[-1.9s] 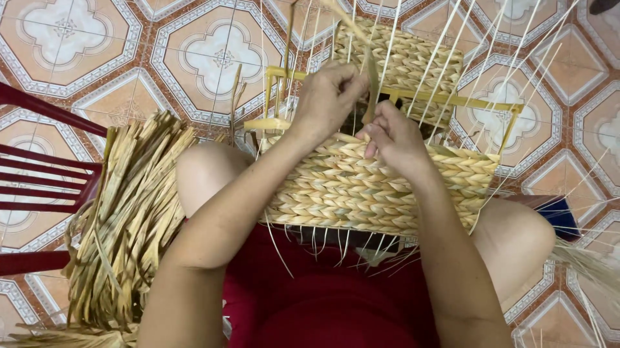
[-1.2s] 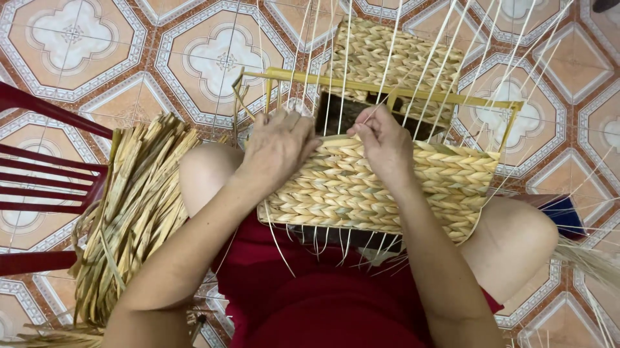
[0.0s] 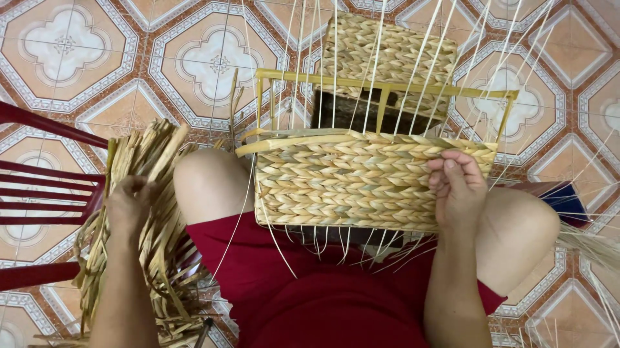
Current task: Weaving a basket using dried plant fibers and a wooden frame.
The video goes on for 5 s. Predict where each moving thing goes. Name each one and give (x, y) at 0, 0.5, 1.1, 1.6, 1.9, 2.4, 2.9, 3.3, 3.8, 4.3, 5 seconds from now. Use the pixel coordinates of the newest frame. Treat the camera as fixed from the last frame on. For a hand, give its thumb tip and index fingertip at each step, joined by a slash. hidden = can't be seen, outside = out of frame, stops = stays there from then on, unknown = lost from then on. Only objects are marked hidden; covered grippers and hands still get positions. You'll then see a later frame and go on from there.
long dried fiber strand: (161, 164) (259, 153) (243, 130) (247, 135) (249, 133) (246, 134) (300, 105) (296, 44) (277, 74) (233, 14) (233, 134)
left hand: (151, 184)/(145, 182) (238, 153)/(236, 145) (334, 128)/(331, 119) (348, 134)/(341, 128) (345, 134)/(338, 131) (324, 141)/(326, 130) (308, 112)/(287, 99) (313, 97)/(307, 68) (323, 129)/(329, 129) (250, 30)/(296, 42) (297, 140)/(304, 125)
right hand: (449, 160)/(447, 154) (352, 163)/(353, 135) (372, 117)/(371, 99) (376, 146)/(376, 143) (367, 151)/(367, 149) (356, 107)/(360, 108) (336, 126)/(340, 122) (344, 119)/(348, 113) (345, 120)/(347, 113) (338, 122)/(336, 118) (349, 116)/(346, 105)

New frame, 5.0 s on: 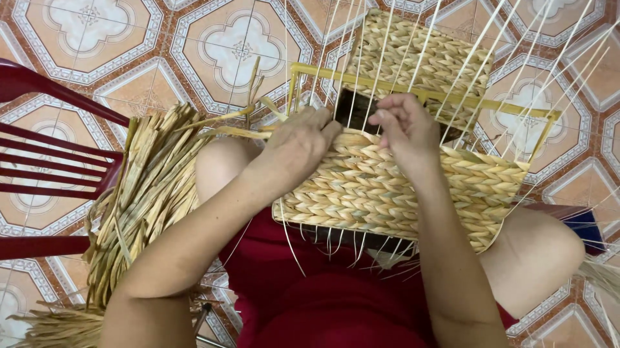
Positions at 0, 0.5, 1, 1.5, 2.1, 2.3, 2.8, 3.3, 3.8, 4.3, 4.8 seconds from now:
long dried fiber strand: (262, 130) (296, 74) (313, 61) (251, 67) (298, 127) (297, 127) (306, 130) (293, 51) (315, 59) (259, 82) (235, 16)
left hand: (325, 142)/(334, 128) (345, 123)/(329, 119) (346, 71)/(350, 100) (265, 70)/(308, 91) (297, 129)/(286, 117) (289, 126)/(278, 112) (293, 153)/(287, 139) (314, 133)/(296, 124) (340, 82)/(331, 81) (229, 79)/(255, 78) (167, 167)/(163, 179)
right hand: (378, 122)/(376, 111) (346, 126)/(351, 124) (362, 121)/(358, 117) (351, 121)/(348, 117) (352, 121)/(355, 116) (353, 118)/(357, 115) (346, 141)/(340, 123) (339, 126)/(342, 122) (350, 121)/(347, 116) (340, 118)/(336, 116) (340, 118)/(337, 117)

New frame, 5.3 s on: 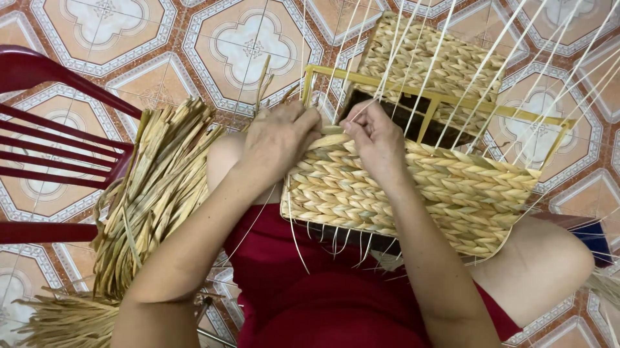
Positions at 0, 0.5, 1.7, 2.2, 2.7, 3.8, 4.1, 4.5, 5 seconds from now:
long dried fiber strand: (325, 131) (323, 129) (319, 59) (308, 126) (314, 128) (312, 63) (253, 73) (298, 122) (306, 129)
left hand: (318, 135)/(312, 122) (305, 149)/(313, 138) (331, 64)/(334, 92) (310, 127)/(292, 101) (309, 156)/(298, 133) (329, 68)/(322, 83) (215, 65)/(245, 84) (302, 116)/(292, 98) (302, 148)/(293, 135)
right hand: (346, 130)/(348, 122) (356, 122)/(351, 119) (351, 116)/(351, 112) (339, 129)/(334, 120) (357, 110)/(356, 103) (333, 119)/(338, 116) (330, 117)/(330, 113) (322, 127)/(313, 116) (338, 96)/(336, 99)

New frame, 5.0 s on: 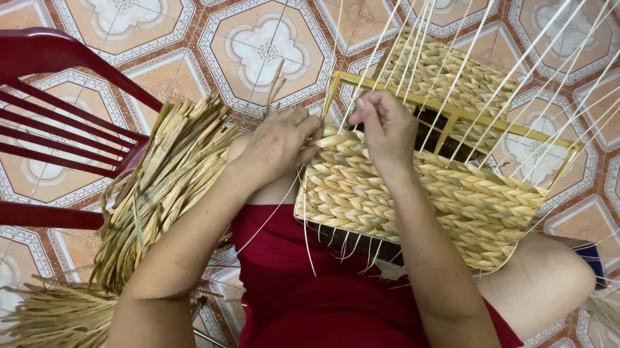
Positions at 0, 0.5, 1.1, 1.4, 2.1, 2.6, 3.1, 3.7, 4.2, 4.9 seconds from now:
long dried fiber strand: (325, 133) (297, 115) (329, 59) (333, 58) (340, 68) (287, 108) (245, 104) (396, 82) (425, 119) (384, 234)
left hand: (319, 152)/(311, 139) (274, 110)/(258, 100) (321, 111)/(322, 107) (319, 111)/(322, 112) (299, 98)/(307, 100) (269, 83)/(276, 86) (199, 90)/(207, 85) (315, 103)/(312, 60) (313, 131)/(318, 125) (321, 124)/(329, 124)
right hand: (358, 104)/(355, 107) (322, 130)/(324, 127) (342, 114)/(348, 102) (339, 118)/(343, 110) (323, 128)/(328, 128) (397, 143)/(381, 142) (381, 145)/(370, 144) (337, 117)/(332, 119) (375, 119)/(365, 121) (336, 203)/(331, 203)

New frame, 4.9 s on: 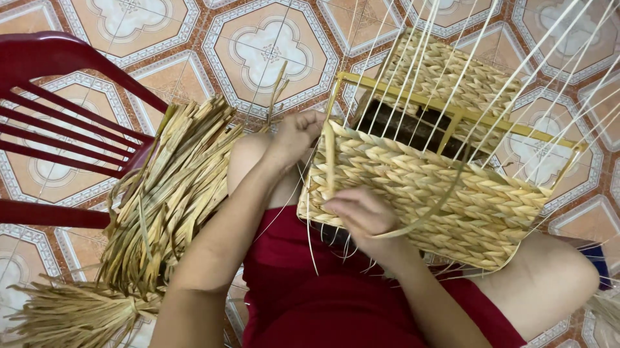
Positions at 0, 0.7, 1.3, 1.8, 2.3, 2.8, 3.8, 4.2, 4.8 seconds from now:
partly woven basket panel on a yellow frame: (424, 188) (423, 185) (422, 187) (419, 188) (418, 186) (415, 184) (421, 170) stops
long dried fiber strand: (387, 234) (394, 202) (391, 209) (413, 227) (424, 200) (422, 210) (436, 77) (428, 63) (436, 143)
left hand: (324, 124)/(332, 125) (326, 130)/(330, 101) (329, 131)/(336, 127) (326, 131)/(336, 129) (323, 129)/(335, 124) (322, 131)/(323, 114) (334, 110)/(337, 112) (337, 106)/(335, 111) (341, 98)/(345, 104)
right hand: (339, 203)/(334, 203) (345, 121)/(339, 84) (339, 124)/(347, 122) (334, 116)/(330, 108) (339, 142)/(362, 137) (414, 189)/(419, 198) (360, 113)/(351, 104) (398, 110)/(387, 113) (421, 155)/(429, 148)

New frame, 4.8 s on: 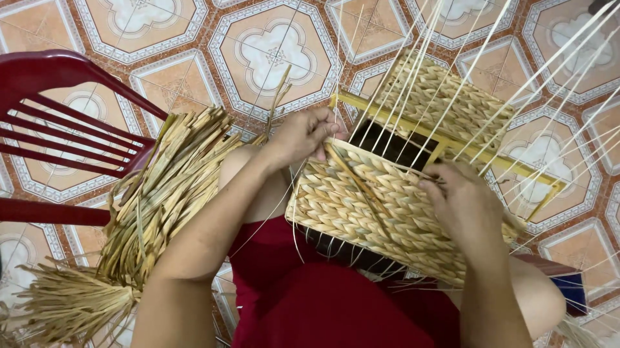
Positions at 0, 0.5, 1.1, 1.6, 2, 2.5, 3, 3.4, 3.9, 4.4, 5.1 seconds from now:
left hand: (336, 126)/(340, 131) (336, 137)/(344, 134) (342, 141)/(341, 135) (348, 140)/(351, 139) (351, 132)/(355, 131) (355, 153)/(359, 132) (355, 145)/(352, 141) (361, 144)/(359, 144) (361, 128)/(363, 129) (368, 141)/(367, 141) (367, 150)/(369, 144)
right hand: (411, 187)/(420, 180) (387, 173)/(369, 165) (363, 146)/(358, 136) (385, 162)/(378, 146) (389, 174)/(397, 175) (398, 173)/(396, 171) (381, 137)/(378, 125) (418, 158)/(408, 143) (407, 181)/(416, 179) (384, 183)/(383, 183) (388, 142)/(382, 136)

